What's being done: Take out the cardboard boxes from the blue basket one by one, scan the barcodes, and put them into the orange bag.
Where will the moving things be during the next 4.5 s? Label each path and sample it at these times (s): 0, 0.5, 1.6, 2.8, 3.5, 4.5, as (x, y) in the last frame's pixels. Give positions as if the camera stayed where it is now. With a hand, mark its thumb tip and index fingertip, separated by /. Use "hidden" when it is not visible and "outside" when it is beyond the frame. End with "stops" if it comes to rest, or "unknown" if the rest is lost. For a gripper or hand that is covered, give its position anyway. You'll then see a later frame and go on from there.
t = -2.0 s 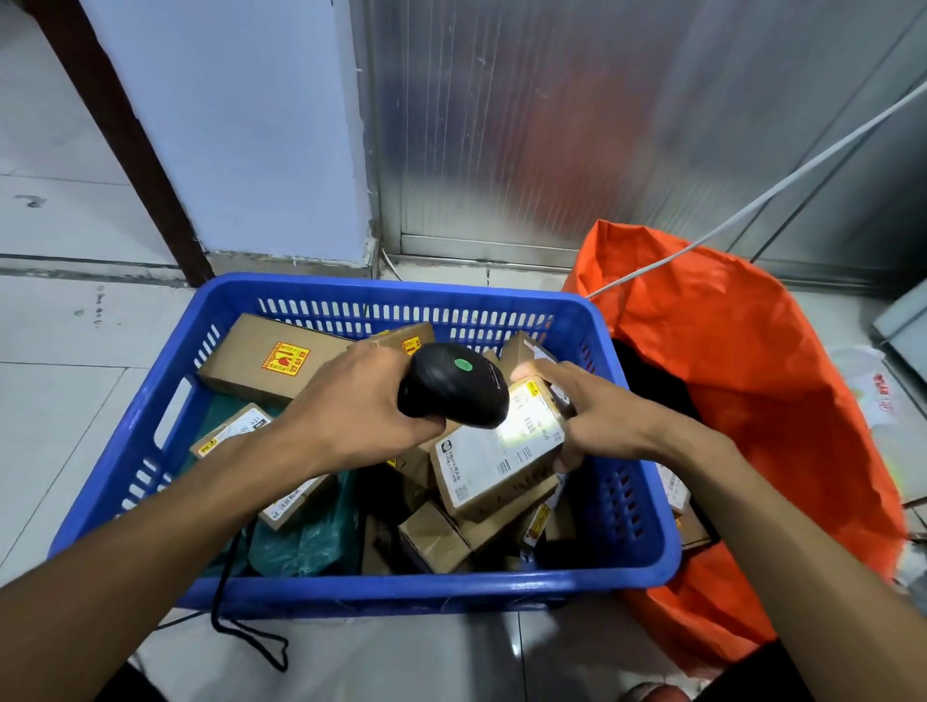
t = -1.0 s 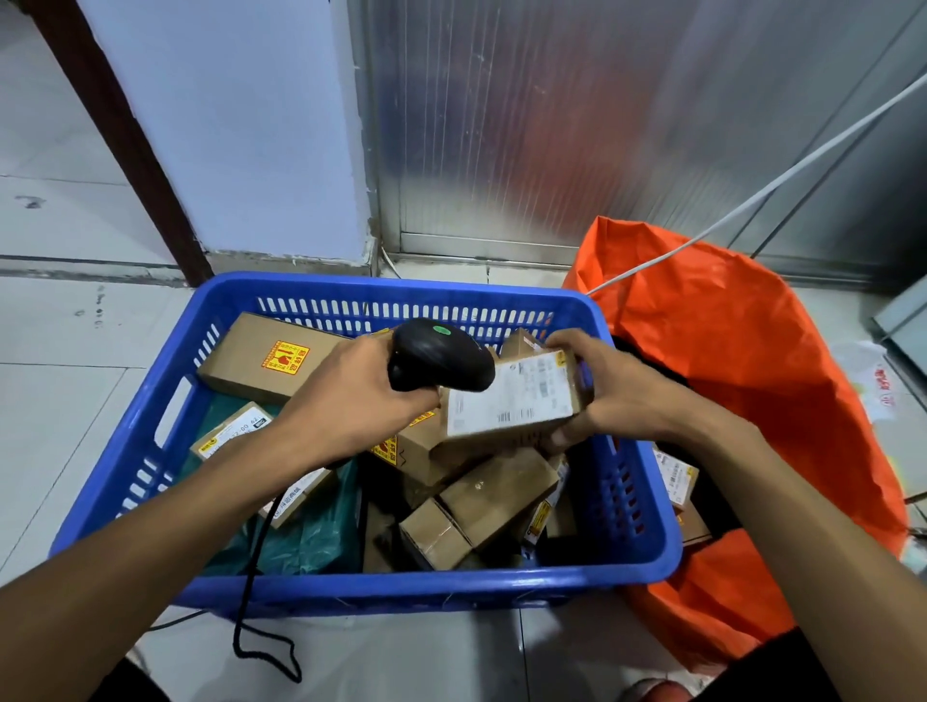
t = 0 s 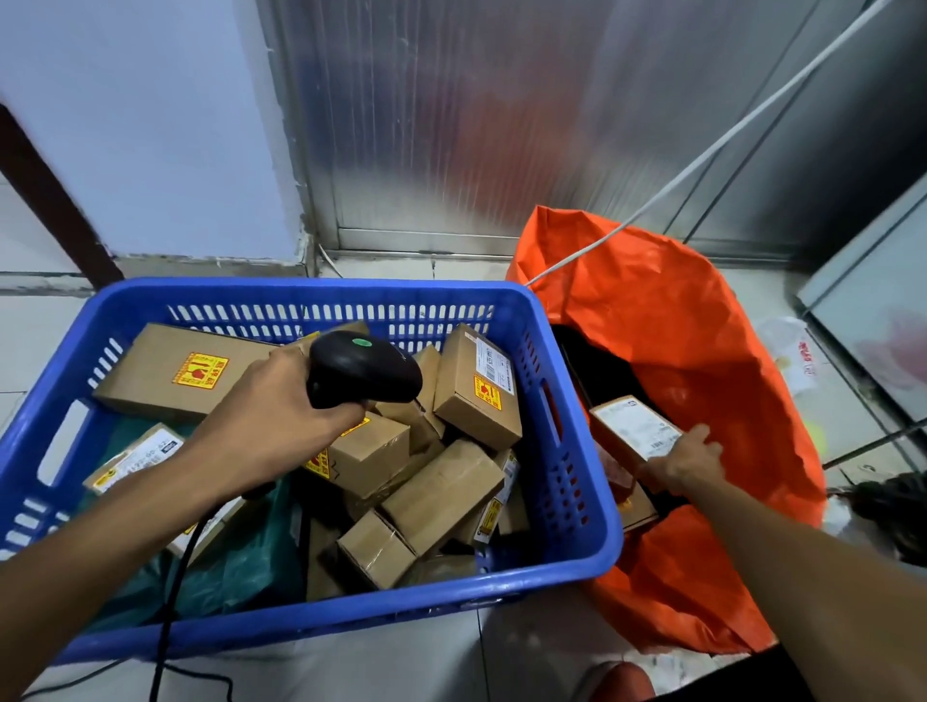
black barcode scanner: (362, 369) (353, 360) (324, 330) (314, 357) (330, 373) (328, 388)
flat cardboard box with white label and printed letters: (637, 437) (621, 447) hidden hidden hidden hidden
cardboard box with several yellow stickers: (362, 450) (362, 450) (362, 450) (456, 399) (458, 377) (431, 396)
left hand: (369, 401)/(358, 390) (357, 387)/(334, 394) (326, 368)/(290, 381) (303, 396)/(275, 399) (330, 407)/(295, 420) (325, 435)/(290, 454)
right hand: (643, 471)/(699, 438) (615, 493)/(666, 469) (425, 410)/(441, 414) (479, 367)/(472, 403) (499, 341)/(478, 371) (464, 351)/(449, 383)

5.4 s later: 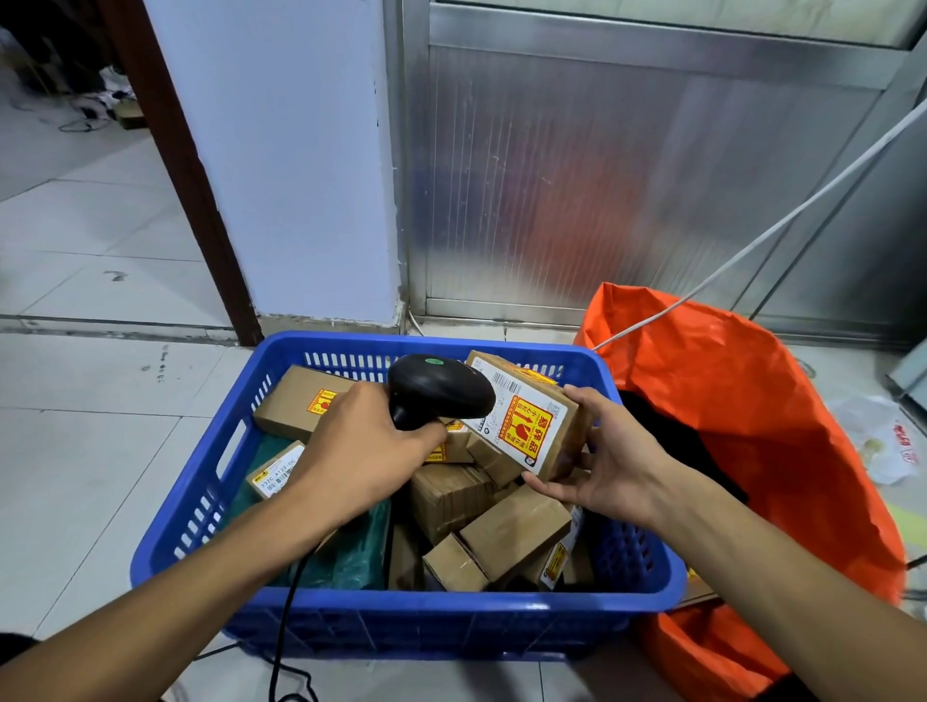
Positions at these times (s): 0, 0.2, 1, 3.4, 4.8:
cardboard box with several yellow stickers: (523, 423) (523, 421) (535, 405) (685, 480) (660, 470)
left hand: (442, 420)/(413, 440) (438, 419)/(411, 440) (439, 417)/(413, 437) (451, 438)/(416, 444) (449, 408)/(427, 425)
right hand: (558, 391)/(543, 417) (557, 391)/(544, 417) (570, 380)/(556, 404) (688, 510)/(717, 520) (541, 568)/(515, 490)

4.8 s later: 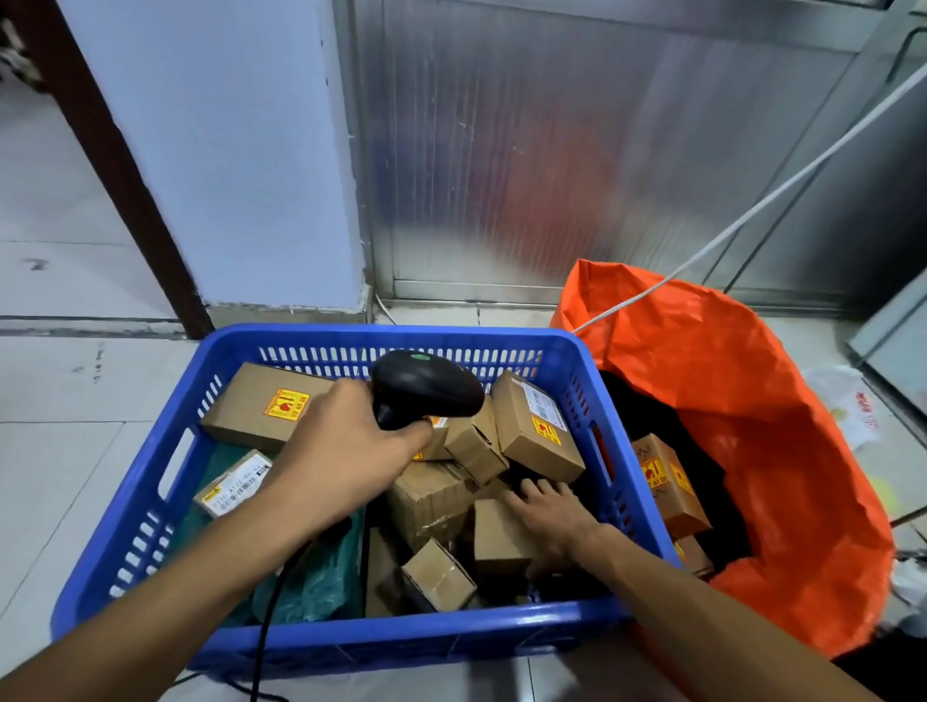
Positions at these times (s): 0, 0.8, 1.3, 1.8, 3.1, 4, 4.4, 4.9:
black barcode scanner: (424, 388) (425, 370) (436, 377) (454, 393) (462, 403) stops
long cardboard box with white label: (507, 533) (547, 461) (555, 394) (569, 390) stops
left hand: (425, 416)/(399, 437) (428, 399)/(401, 418) (441, 404)/(423, 405) (452, 430)/(433, 437) (461, 434)/(444, 446) (456, 431)/(431, 444) (451, 430)/(421, 446) (454, 432)/(424, 448)
right hand: (529, 570)/(498, 487) (516, 444)/(519, 429) (569, 348)/(527, 374) (584, 345)/(556, 372) (575, 354)/(553, 381) stops

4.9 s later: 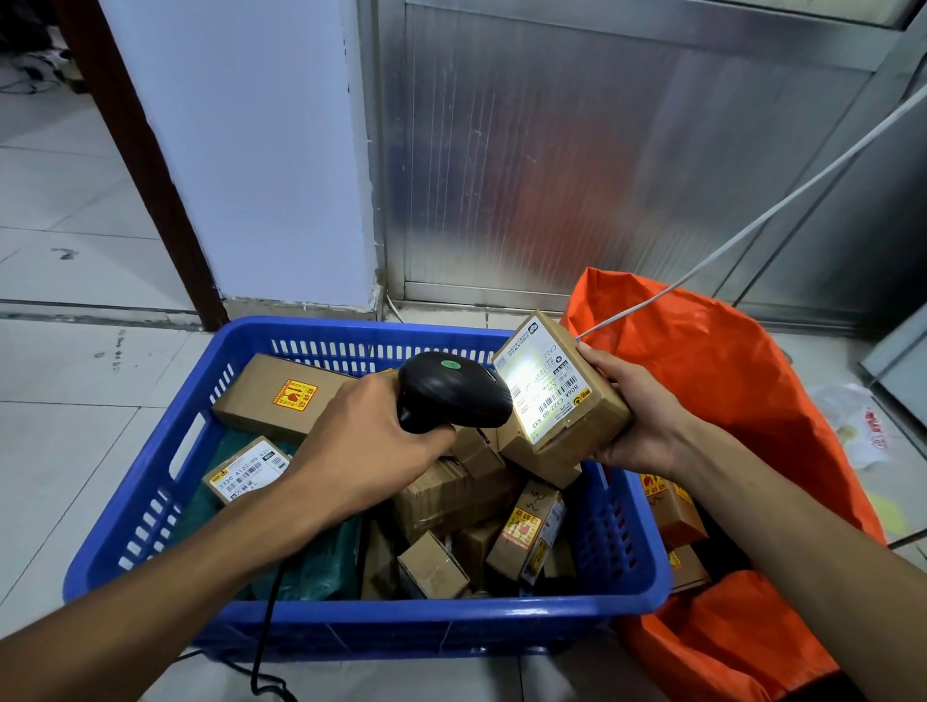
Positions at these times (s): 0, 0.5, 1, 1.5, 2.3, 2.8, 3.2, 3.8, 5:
black barcode scanner: (452, 392) (456, 392) (450, 392) (448, 393) (444, 405) (448, 408) (449, 410) (454, 417) (470, 424)
long cardboard box with white label: (559, 389) (557, 397) (557, 400) (558, 404) (644, 397) (712, 450) (718, 497) (726, 526) (703, 556)
left hand: (450, 421)/(419, 432) (451, 422)/(423, 437) (449, 420)/(418, 435) (441, 424)/(407, 435) (437, 430)/(415, 431) (449, 435)/(430, 428) (448, 430)/(416, 434) (443, 444)/(420, 450) (467, 447)/(437, 458)
right hand: (574, 351)/(550, 376) (570, 355)/(551, 381) (572, 353)/(553, 377) (573, 353)/(553, 378) (629, 363)/(631, 381) (678, 424)/(709, 451) (683, 481)/(727, 493) (703, 517)/(749, 531) (676, 547)/(719, 561)

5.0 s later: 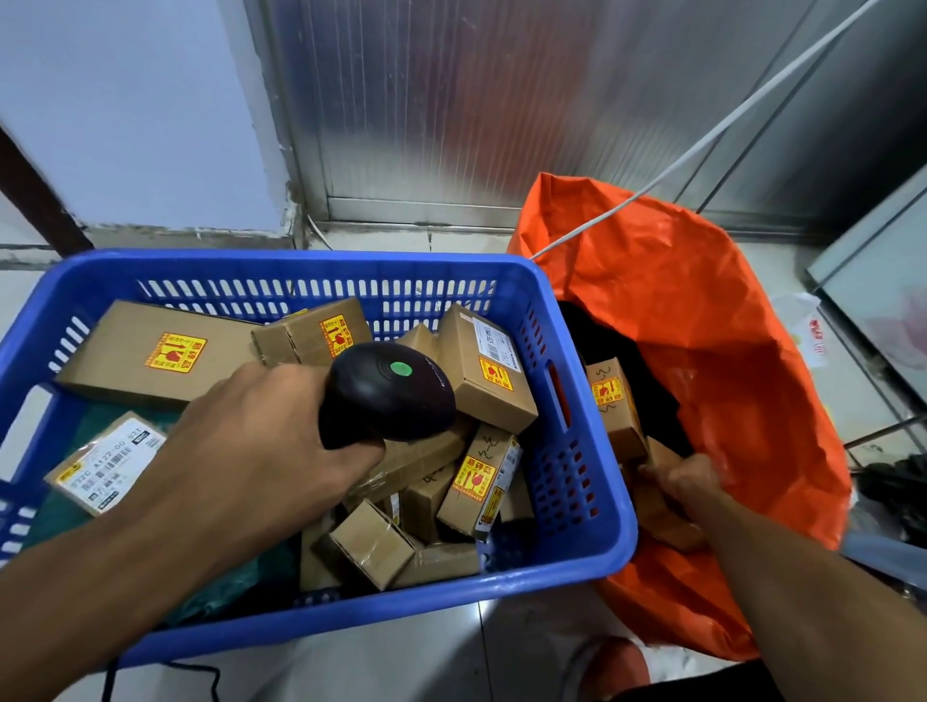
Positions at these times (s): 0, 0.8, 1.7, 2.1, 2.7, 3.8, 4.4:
black barcode scanner: (385, 394) (368, 381) (334, 376) (361, 379) (357, 381) (367, 398) (386, 393)
small taped cardboard box with label and yellow sticker: (372, 544) (372, 544) (372, 544) (372, 544) (364, 545) (413, 511) (491, 386)
left hand: (383, 425)/(337, 449) (356, 414)/(301, 437) (318, 405)/(257, 411) (353, 406)/(334, 355) (351, 409)/(294, 400) (365, 414)/(295, 437) (382, 431)/(333, 443)
right hand: (634, 475)/(674, 483) (657, 460)/(663, 475) (527, 393)/(530, 403) (387, 486)/(402, 498) (329, 521)/(347, 539) (430, 444)/(443, 466) (529, 342)/(513, 360)

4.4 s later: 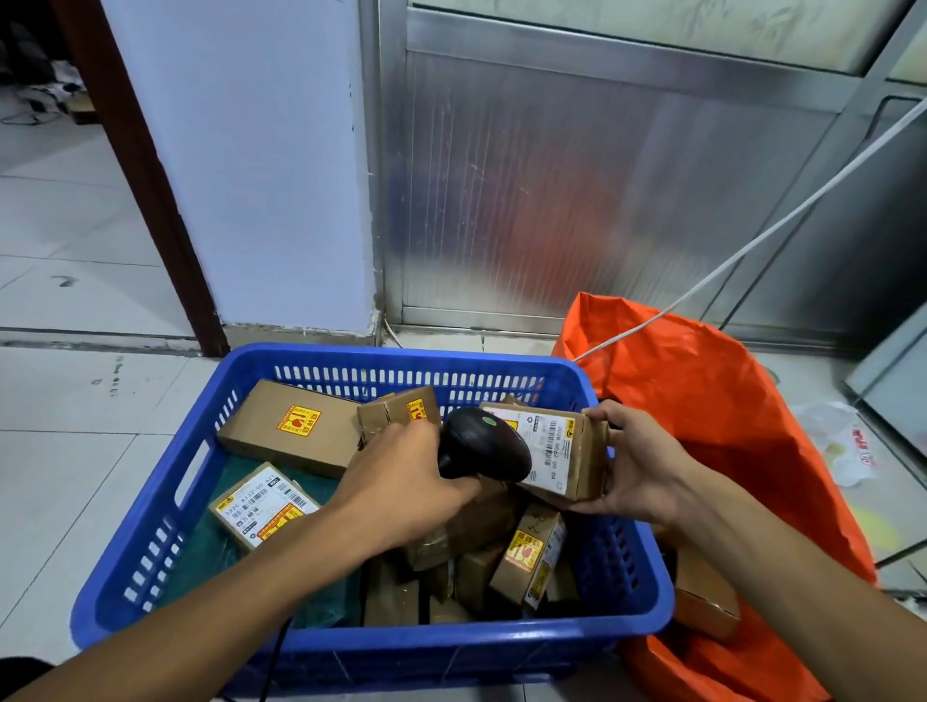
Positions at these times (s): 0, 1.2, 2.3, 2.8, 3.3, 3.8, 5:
small taped cardboard box with label and yellow sticker: (547, 452) (554, 410) (547, 409) (556, 414) (585, 409) (639, 407) (713, 522)
left hand: (478, 470)/(448, 474) (483, 473)/(481, 483) (475, 471)/(467, 491) (477, 478)/(469, 491) (477, 480)/(471, 493) (478, 478)/(473, 493) (481, 482)/(480, 490)
right hand: (576, 420)/(563, 434) (586, 379)/(567, 391) (579, 379)/(565, 392) (588, 383)/(574, 397) (613, 381)/(599, 392) (666, 381)/(658, 394) (713, 495)/(723, 512)

